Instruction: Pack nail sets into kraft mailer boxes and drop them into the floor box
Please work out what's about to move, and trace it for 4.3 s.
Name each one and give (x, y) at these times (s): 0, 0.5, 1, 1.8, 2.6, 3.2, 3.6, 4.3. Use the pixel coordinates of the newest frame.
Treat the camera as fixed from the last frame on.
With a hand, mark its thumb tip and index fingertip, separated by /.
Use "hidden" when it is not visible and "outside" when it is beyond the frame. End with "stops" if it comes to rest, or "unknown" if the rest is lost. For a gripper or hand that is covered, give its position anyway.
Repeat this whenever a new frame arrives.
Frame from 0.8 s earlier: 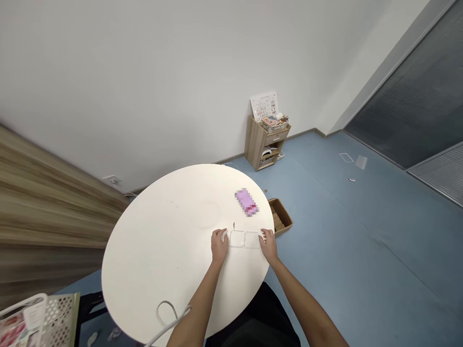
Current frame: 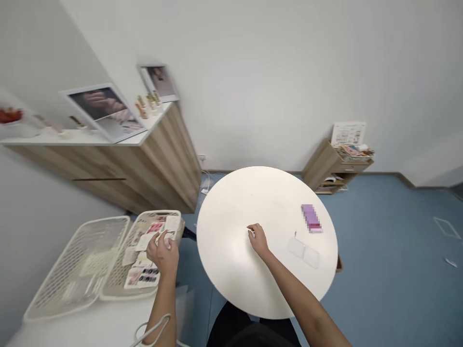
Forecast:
left hand: (170, 239)/(167, 231) (151, 262)/(149, 252) (143, 265)/(142, 255) (131, 272)/(112, 265) (142, 257)/(144, 249) (131, 277)/(134, 268) (138, 271)/(142, 261) (222, 240)/(221, 221)
right hand: (251, 231)/(246, 229) (171, 239)/(169, 236) (152, 254)/(157, 236) (159, 266)/(153, 264) (158, 247)/(162, 247) (169, 235)/(168, 228) (168, 235)/(166, 229) (228, 229)/(229, 222)

